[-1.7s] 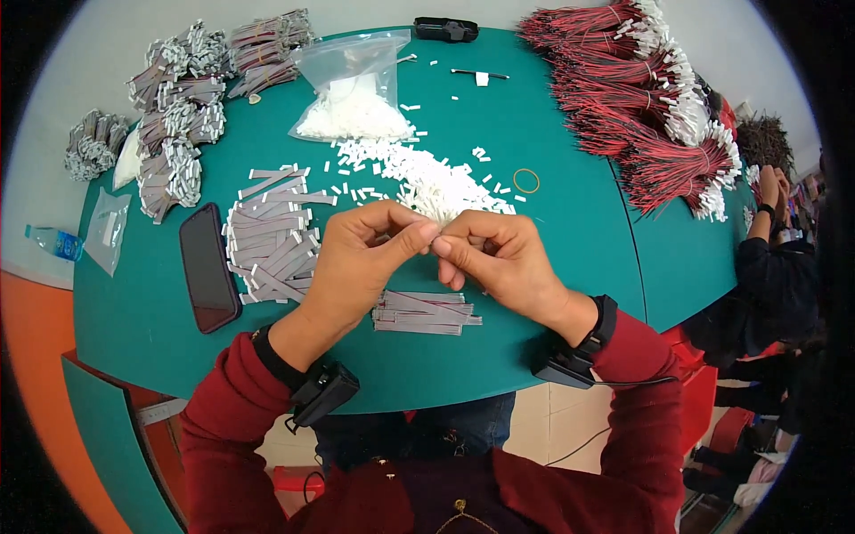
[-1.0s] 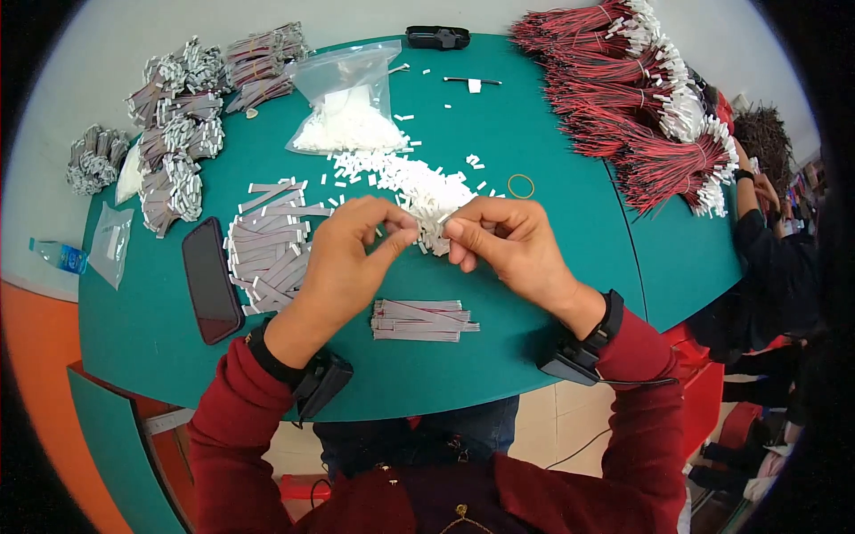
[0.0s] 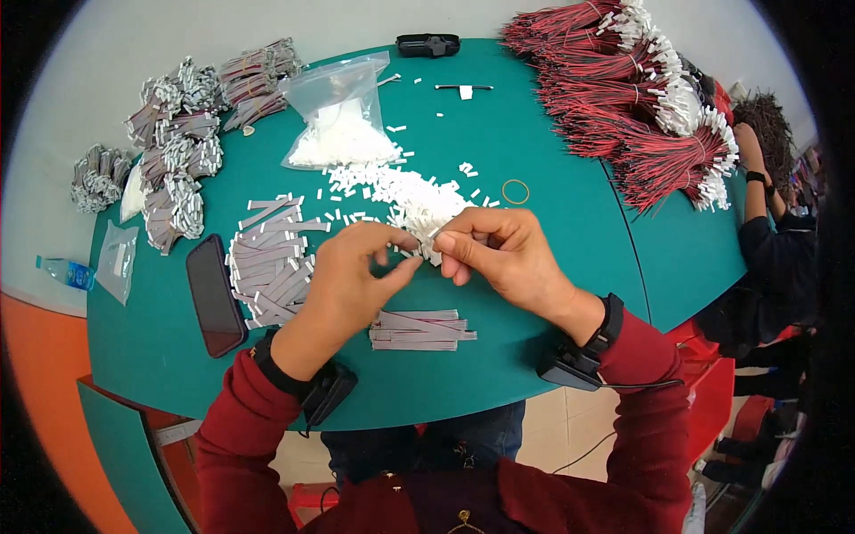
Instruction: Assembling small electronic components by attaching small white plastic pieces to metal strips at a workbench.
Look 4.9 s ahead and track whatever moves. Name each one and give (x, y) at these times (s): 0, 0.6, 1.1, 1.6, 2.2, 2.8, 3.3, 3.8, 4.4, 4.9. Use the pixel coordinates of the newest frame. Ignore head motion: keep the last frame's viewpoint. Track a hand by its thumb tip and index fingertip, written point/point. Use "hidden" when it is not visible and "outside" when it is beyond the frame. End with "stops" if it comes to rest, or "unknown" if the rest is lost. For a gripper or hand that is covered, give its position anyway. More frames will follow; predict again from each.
gray ribbon cable: (434, 236) (428, 256) (427, 263) (428, 264) (430, 266) (434, 264) (435, 265) (434, 262) hidden hidden
right hand: (445, 241)/(439, 254) (439, 262)/(436, 274) (437, 270)/(435, 282) (437, 269)/(435, 283) (438, 271)/(436, 285) (438, 278)/(444, 291) (439, 271)/(444, 288) (437, 266)/(445, 282) (434, 273)/(439, 290) (433, 281)/(438, 298)

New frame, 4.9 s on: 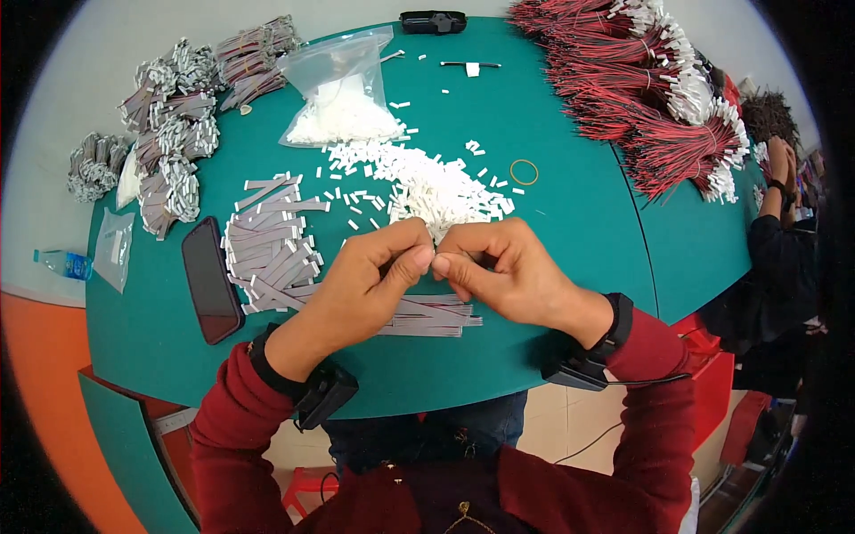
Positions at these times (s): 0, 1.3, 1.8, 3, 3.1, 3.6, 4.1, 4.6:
gray ribbon cable: hidden hidden (429, 247) (409, 260) (410, 259) (281, 251) hidden hidden
gray ribbon cable: hidden hidden hidden hidden hidden hidden (429, 286) (449, 262)
left hand: (428, 250)/(416, 274) (430, 247)/(419, 267) (415, 218)/(409, 259) (407, 220)/(389, 243) (405, 219)/(386, 243) (244, 245)/(243, 263) (313, 259)/(311, 247) (415, 234)/(415, 218)
right hand: (437, 265)/(443, 282) (435, 260)/(442, 281) (432, 250)/(436, 272) (430, 259)/(438, 283) (429, 262)/(437, 286) (419, 286)/(425, 273) (421, 285)/(436, 283) (440, 237)/(428, 257)

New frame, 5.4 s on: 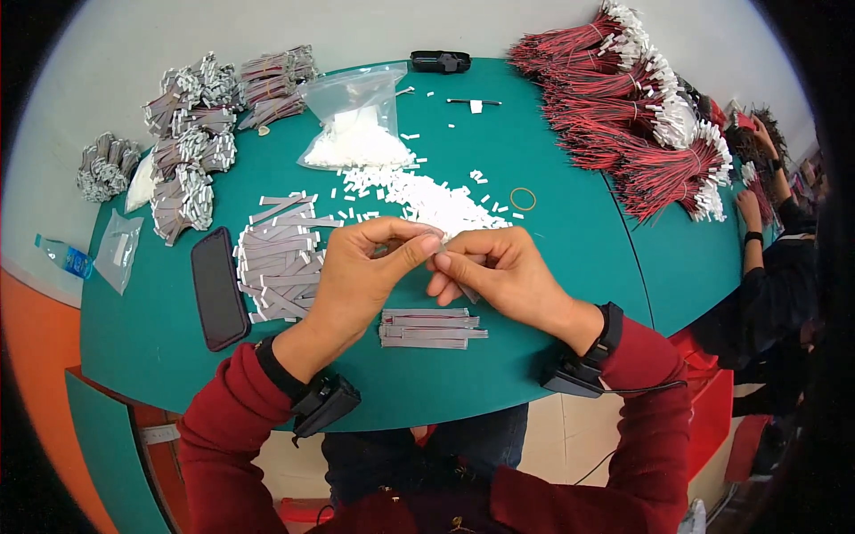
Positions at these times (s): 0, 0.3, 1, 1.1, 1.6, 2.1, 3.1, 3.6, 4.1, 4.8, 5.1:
gray ribbon cable: (457, 276) (464, 283) (446, 229) (446, 231) (442, 238) (439, 241) (435, 254) stops
left hand: (433, 245)/(435, 241) (434, 246)/(438, 244) (412, 250)/(417, 239) (408, 254)/(416, 243) (430, 257)/(430, 245) (422, 253)/(429, 240) stops
right hand: (442, 259)/(435, 275) (445, 257)/(437, 273) (456, 229)/(448, 246) (455, 231)/(447, 248) (452, 239)/(441, 251) (454, 242)/(439, 254) (442, 260)/(442, 274) (442, 260)/(441, 274) (442, 260)/(439, 274) (442, 257)/(441, 276) (443, 260)/(447, 280)

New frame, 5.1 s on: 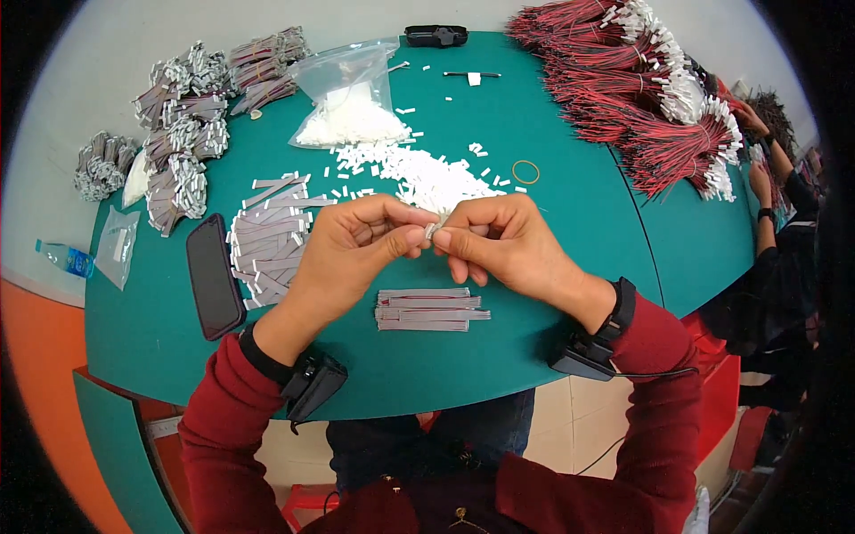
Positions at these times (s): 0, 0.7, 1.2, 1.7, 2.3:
small white plastic connector: (429, 231) (432, 233) (431, 232) (428, 239) (435, 250)
left hand: (420, 237)/(428, 223) (421, 238)/(432, 220) (422, 239)/(431, 222) (423, 232)/(415, 252) (431, 253)/(411, 274)
right hand: (441, 237)/(445, 258) (441, 238)/(450, 259) (439, 238)/(447, 262) (437, 245)/(443, 266) (438, 265)/(452, 287)

